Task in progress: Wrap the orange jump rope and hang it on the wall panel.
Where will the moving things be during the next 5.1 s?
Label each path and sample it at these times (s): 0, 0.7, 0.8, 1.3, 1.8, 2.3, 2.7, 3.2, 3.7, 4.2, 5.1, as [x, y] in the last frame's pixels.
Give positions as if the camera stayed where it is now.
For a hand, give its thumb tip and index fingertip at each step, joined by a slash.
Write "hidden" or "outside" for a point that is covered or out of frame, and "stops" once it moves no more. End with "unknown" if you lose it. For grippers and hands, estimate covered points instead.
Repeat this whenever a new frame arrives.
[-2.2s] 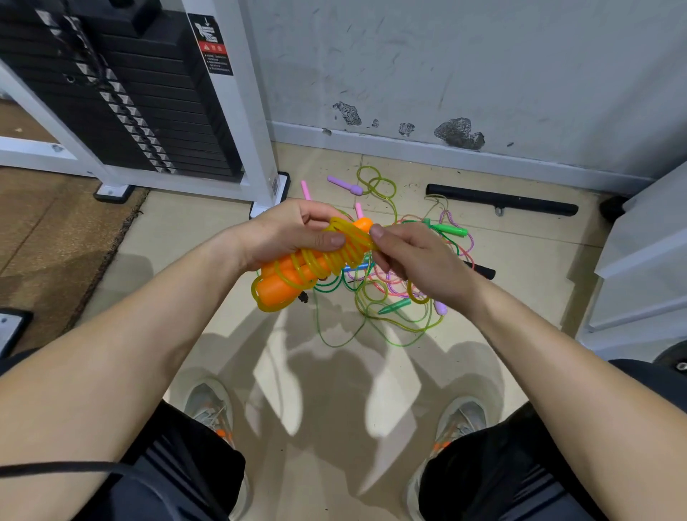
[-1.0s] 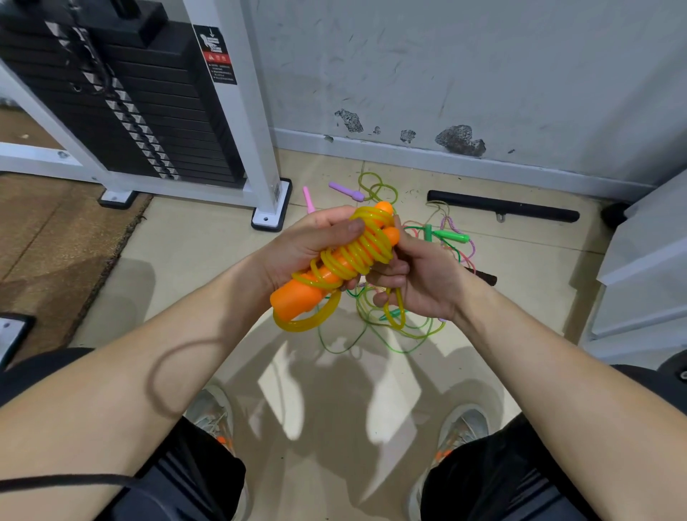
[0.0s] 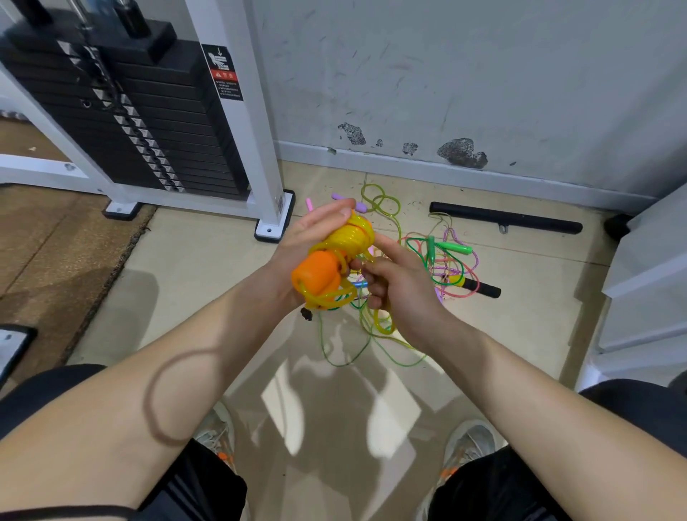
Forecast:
orange jump rope with yellow cord: [335, 261] [341, 264] [346, 261] [355, 254] [355, 261] [351, 258] [353, 246] [346, 235] [338, 231] [344, 247] [357, 262]
left hand: [350, 214]/[363, 207] [334, 218]/[341, 230] [342, 214]/[357, 237] [381, 265]/[365, 235] [365, 224]/[369, 241] [339, 208]/[356, 227] [390, 252]/[369, 229] [356, 216]/[355, 218] [314, 210]/[337, 207] [337, 200]/[360, 238] [366, 260]/[350, 241]
right hand: [364, 264]/[349, 234] [333, 301]/[350, 276] [331, 290]/[350, 266] [334, 281]/[353, 244] [335, 278]/[354, 257] [342, 263]/[348, 264] [364, 228]/[370, 271] [370, 238]/[372, 270] [391, 276]/[349, 273] [353, 262]/[368, 267] [367, 254]/[378, 272]

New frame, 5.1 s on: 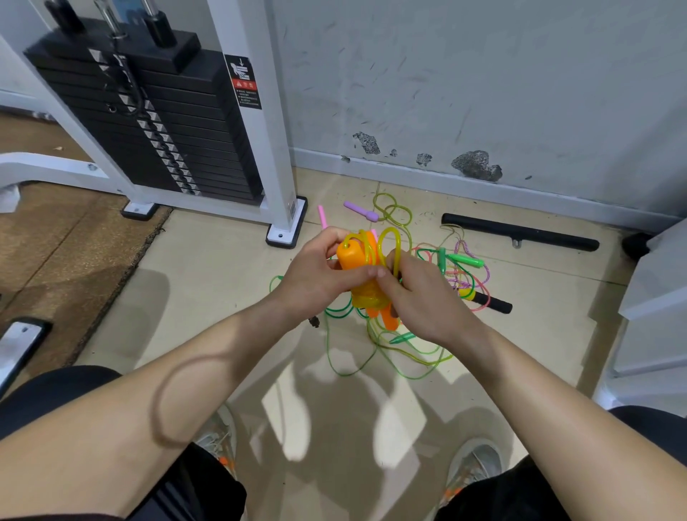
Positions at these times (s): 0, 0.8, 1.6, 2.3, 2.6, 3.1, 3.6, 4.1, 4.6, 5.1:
orange jump rope with yellow cord: [367, 274] [377, 271] [385, 276] [379, 277] [375, 275] [379, 286] [377, 287] [376, 280] [371, 302] [384, 312]
left hand: [376, 273]/[361, 252] [361, 260]/[359, 255] [373, 269]/[367, 259] [373, 267]/[367, 255] [370, 266]/[358, 264] [365, 264]/[372, 258] [374, 279]/[378, 259] [366, 265]/[371, 252] [363, 264]/[367, 264] [366, 263]/[370, 262]
right hand: [377, 266]/[388, 285] [390, 255]/[395, 252] [399, 242]/[401, 252] [383, 249]/[390, 255] [373, 289]/[381, 260] [381, 277]/[380, 263] [390, 288]/[376, 273] [390, 271]/[385, 260] [373, 267]/[376, 255] [374, 279]/[359, 244]

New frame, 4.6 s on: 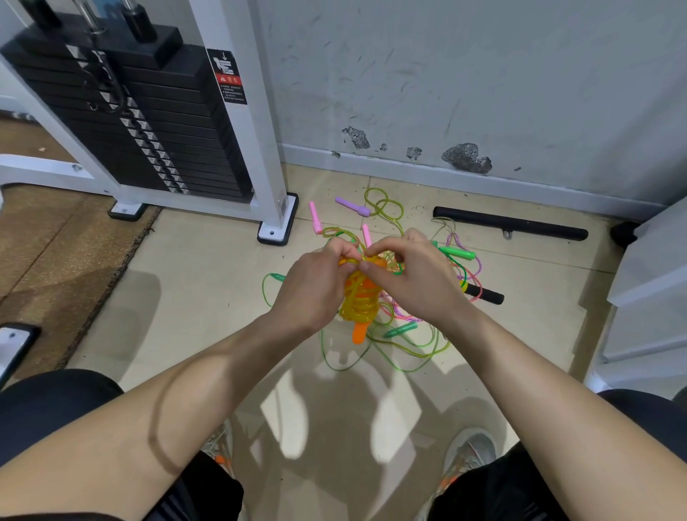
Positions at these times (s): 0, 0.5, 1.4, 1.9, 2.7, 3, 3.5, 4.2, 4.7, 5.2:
orange jump rope with yellow cord: [362, 295] [374, 305] [366, 307] [365, 298] [399, 46] outside hidden hidden hidden hidden
left hand: [352, 258]/[356, 258] [355, 257]/[359, 256] [360, 251]/[363, 247] [357, 244]/[360, 243] outside outside unknown
right hand: [362, 261]/[366, 249] [364, 273]/[348, 238] [340, 312]/[347, 270] [348, 316]/[357, 272] [418, 8]/[414, 19] outside unknown

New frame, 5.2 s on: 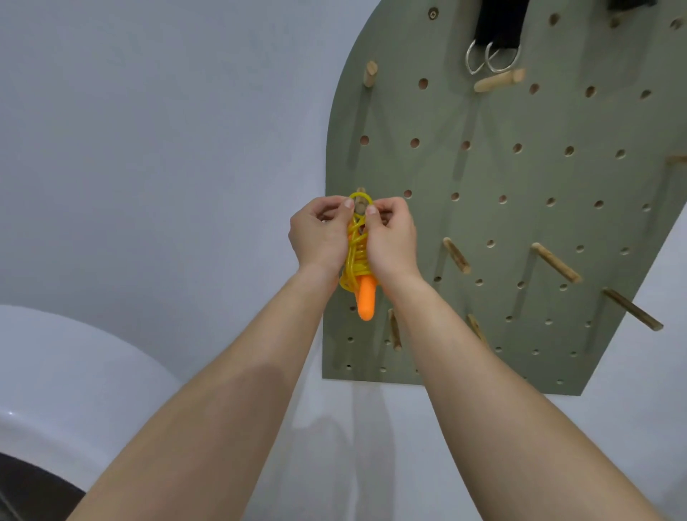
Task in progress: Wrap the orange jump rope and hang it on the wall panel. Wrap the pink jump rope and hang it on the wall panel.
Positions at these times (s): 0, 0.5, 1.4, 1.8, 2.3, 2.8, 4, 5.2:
orange jump rope with yellow cord: [357, 258] [358, 243] [364, 244] [364, 244] hidden hidden hidden hidden
left hand: [348, 204]/[350, 203] [353, 199]/[352, 197] [353, 314]/[347, 302] [393, 436]/[367, 410] outside outside outside outside
right hand: [373, 207]/[371, 209] [368, 205]/[366, 204] [405, 308]/[409, 291] [460, 428]/[454, 391] outside outside outside outside

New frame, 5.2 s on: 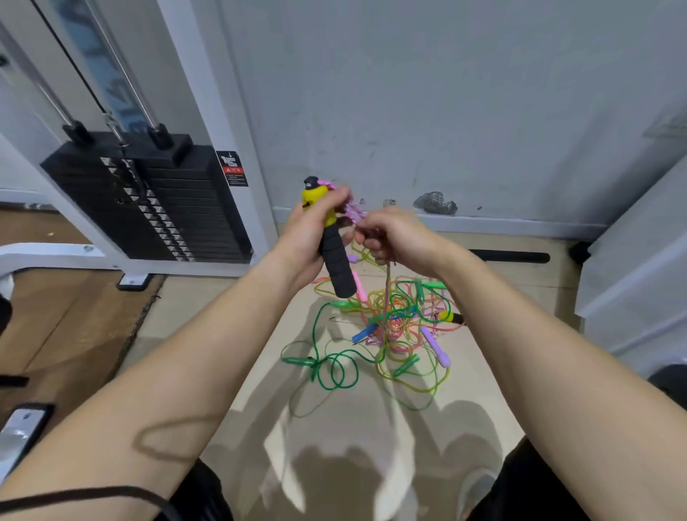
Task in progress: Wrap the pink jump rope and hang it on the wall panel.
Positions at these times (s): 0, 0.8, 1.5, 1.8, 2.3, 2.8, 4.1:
pink jump rope with black-and-yellow handles: [335, 234] [319, 250] [365, 301] [330, 249] [378, 316] [320, 263] [343, 269]
left hand: [351, 188]/[350, 199] [330, 202]/[327, 221] [400, 304]/[395, 313] [323, 196]/[319, 203] [404, 310]/[403, 305] [323, 198]/[324, 209] [358, 217]/[345, 227]
right hand: [357, 224]/[363, 241] [378, 226]/[387, 232] [374, 195]/[373, 225] [374, 310]/[363, 332] [355, 195]/[357, 222] [381, 339]/[366, 318] [367, 310]/[355, 302]

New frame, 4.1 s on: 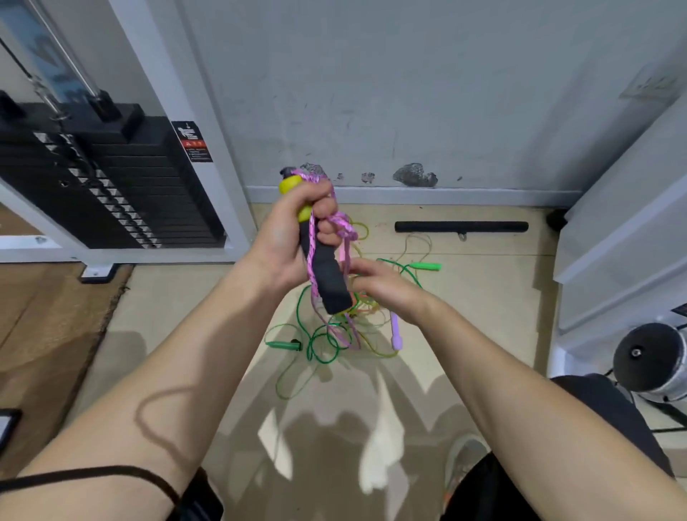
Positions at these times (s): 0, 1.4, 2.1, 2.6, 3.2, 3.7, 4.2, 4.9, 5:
pink jump rope with black-and-yellow handles: [320, 247] [338, 331] [340, 338] [345, 329] [349, 325] [358, 332] [379, 325] [377, 314] [377, 316]
left hand: [333, 188]/[319, 199] [325, 294]/[317, 295] [358, 302]/[351, 297] [312, 284]/[337, 289] [326, 279]/[336, 282] [331, 283]/[340, 305] [324, 290]/[330, 313] [345, 307]/[337, 330] [331, 301]/[337, 319]
right hand: [349, 289]/[336, 281] [409, 232]/[400, 231] [392, 260]/[394, 276] [359, 286]/[344, 303] [330, 324]/[330, 304] [360, 342]/[342, 335] [383, 338]/[359, 317] [369, 314]/[361, 304] [374, 317]/[365, 305]

